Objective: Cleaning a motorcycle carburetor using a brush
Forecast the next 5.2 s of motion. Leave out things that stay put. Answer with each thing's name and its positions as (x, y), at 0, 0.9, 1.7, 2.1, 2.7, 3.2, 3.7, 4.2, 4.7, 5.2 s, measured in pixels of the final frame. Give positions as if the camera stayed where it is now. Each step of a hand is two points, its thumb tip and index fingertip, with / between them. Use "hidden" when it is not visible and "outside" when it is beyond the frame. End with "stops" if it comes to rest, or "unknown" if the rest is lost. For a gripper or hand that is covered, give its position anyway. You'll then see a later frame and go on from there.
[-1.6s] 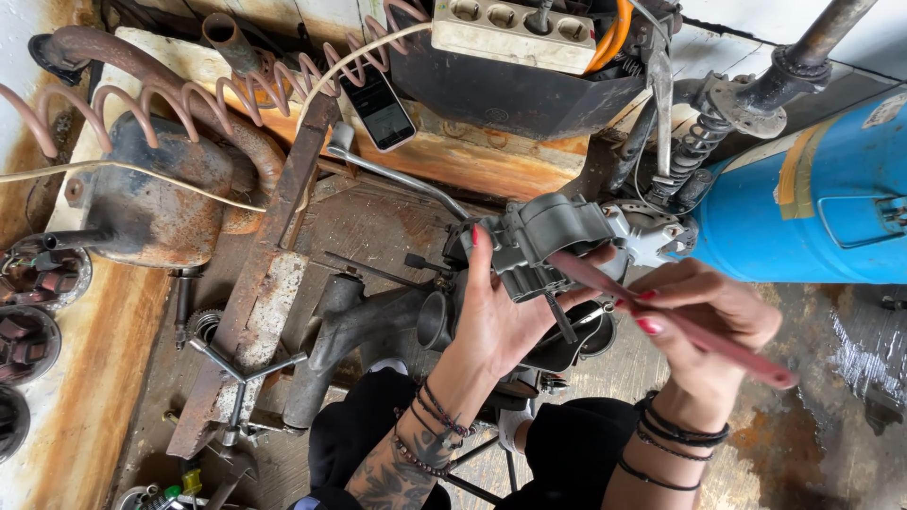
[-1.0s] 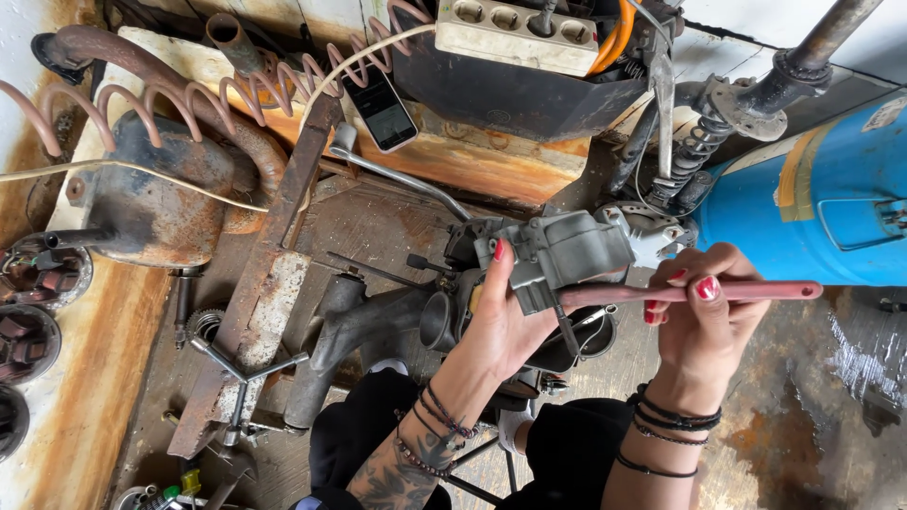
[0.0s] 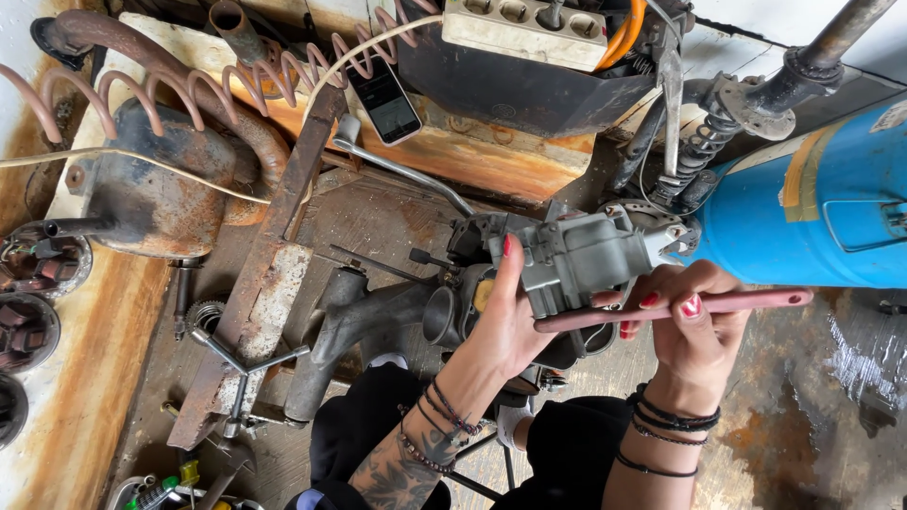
grey metal carburetor: (577, 261) (570, 259) (565, 256) (565, 255) (576, 274) (597, 310) (604, 318) (604, 320) (599, 317) (594, 315)
pink toothbrush: (673, 307) (667, 311) (720, 295) (726, 302) (754, 298) (740, 291) (742, 286) (736, 286) (738, 313) (729, 318)
left hand: (510, 241)/(588, 237) (497, 232)/(598, 234) (492, 229)/(601, 225) (518, 245)/(583, 229) (554, 280)/(578, 222) (620, 350)/(618, 249) (622, 368)/(626, 260) (622, 371)/(626, 259) (616, 368)/(623, 256) (610, 368)/(619, 251)
right hand: (679, 299)/(666, 310) (670, 308)/(656, 315) (724, 278)/(709, 291) (752, 294)/(726, 295) (843, 282)/(759, 302) (786, 255)/(739, 287) (784, 243)/(742, 280) (772, 243)/(734, 279) (771, 283)/(736, 313) (767, 291)/(723, 315)

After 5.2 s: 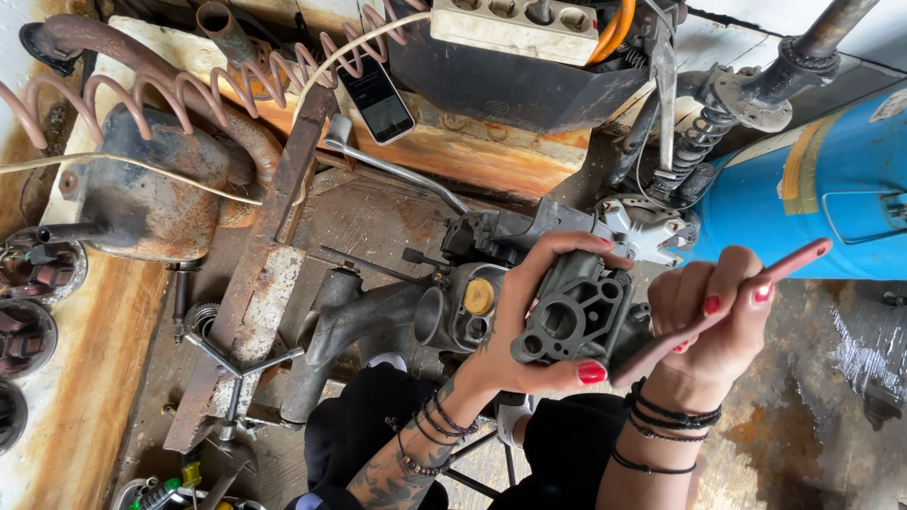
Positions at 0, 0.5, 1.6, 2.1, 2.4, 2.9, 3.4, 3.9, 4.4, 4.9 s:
grey metal carburetor: (581, 313) (583, 316) (586, 321) (586, 321) (585, 320) (579, 317) (581, 302) (566, 278) (565, 313) (566, 300)
pink toothbrush: (720, 313) (722, 311) (713, 280) (715, 295) (708, 277) (690, 279) (712, 244) (713, 221) (699, 279) (703, 280)
left hand: (597, 367)/(607, 248) (596, 371)/(608, 251) (594, 380)/(612, 257) (597, 376)/(616, 257) (596, 376)/(609, 255) (585, 365)/(605, 254) (598, 332)/(600, 240) (548, 275)/(574, 253) (512, 265)/(564, 264) (534, 255)/(610, 239)
right hand: (758, 286)/(715, 310) (757, 278)/(715, 308) (742, 240)/(707, 254) (738, 258)/(702, 242) (730, 231)/(690, 233) (710, 241)/(664, 233) (797, 236)/(738, 237) (769, 233)/(745, 205) (727, 250)/(707, 273) (743, 255)/(710, 282)

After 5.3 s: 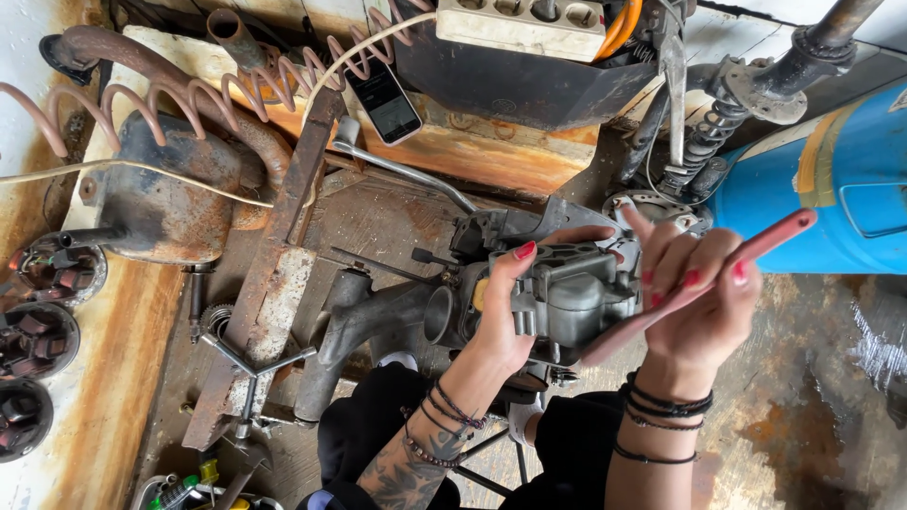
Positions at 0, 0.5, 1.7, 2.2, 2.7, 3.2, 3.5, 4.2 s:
grey metal carburetor: (567, 297) (567, 295) (597, 317) (625, 316) (594, 282) (580, 265) (591, 276) (596, 283)
pink toothbrush: (697, 289) (724, 259) (670, 230) (753, 247) (770, 286) (768, 285) (760, 281) (758, 289)
left hand: (534, 249)/(606, 236) (526, 245)/(602, 228) (591, 297)/(569, 206) (619, 282)/(619, 270) (588, 266)/(596, 256) (517, 238)/(596, 254) (527, 242)/(615, 276) (533, 249)/(596, 246)
right hand: (734, 264)/(693, 289) (766, 231)/(732, 257) (711, 228)/(683, 227) (797, 239)/(770, 240) (819, 272)/(778, 283) (828, 269)/(776, 280) (816, 265)/(762, 267) (806, 275)/(762, 281)

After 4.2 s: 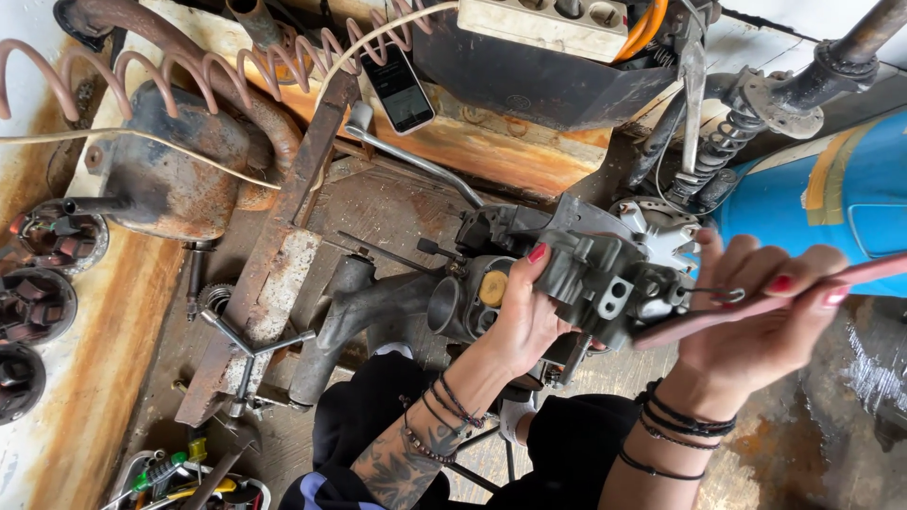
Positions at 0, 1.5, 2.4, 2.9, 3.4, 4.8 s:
grey metal carburetor: (605, 286) (618, 249) (588, 253) (607, 247) (615, 254) (593, 262)
pink toothbrush: (772, 302) (782, 362) (757, 356) (772, 340) (780, 323) (783, 327)
left hand: (544, 248)/(607, 249) (577, 280)/(590, 186) (552, 264)/(573, 183) (595, 283)/(569, 193) (602, 290)/(578, 196) (582, 287)/(548, 178)
right hand: (824, 290)/(777, 294) (799, 360)/(770, 342) (799, 362)/(754, 351) (810, 334)/(763, 321) (828, 315)/(776, 312) (838, 337)/(775, 308)

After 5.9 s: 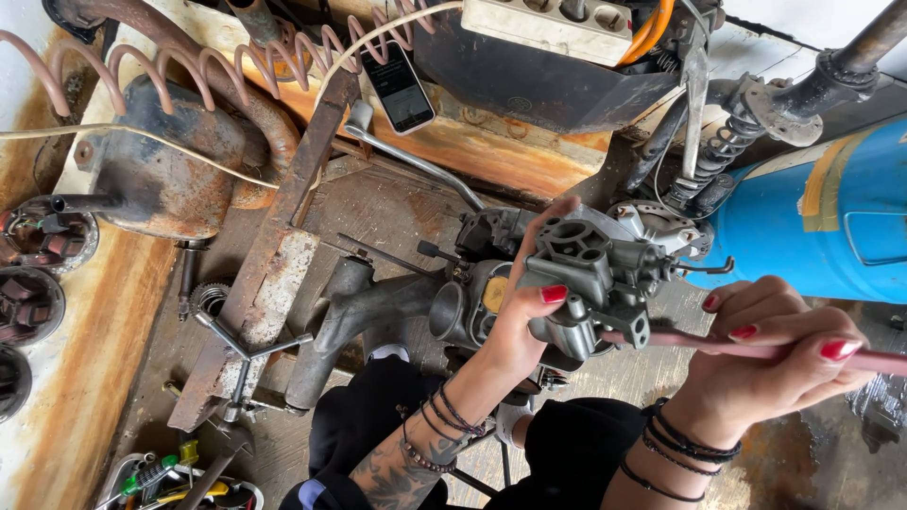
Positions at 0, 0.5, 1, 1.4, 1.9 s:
grey metal carburetor: (591, 283) (577, 293) (598, 306) (597, 310) (586, 305)
pink toothbrush: (758, 350) (767, 330) (735, 325) (766, 313) (728, 322)
left hand: (558, 292)/(575, 203) (532, 256)/(607, 224) (557, 259)/(637, 235) (554, 274)/(590, 284) (544, 269)/(594, 275)
right hand: (837, 339)/(753, 344) (845, 304)/(766, 319) (791, 298)/(719, 314) (838, 290)/(762, 304) (784, 296)/(721, 315)

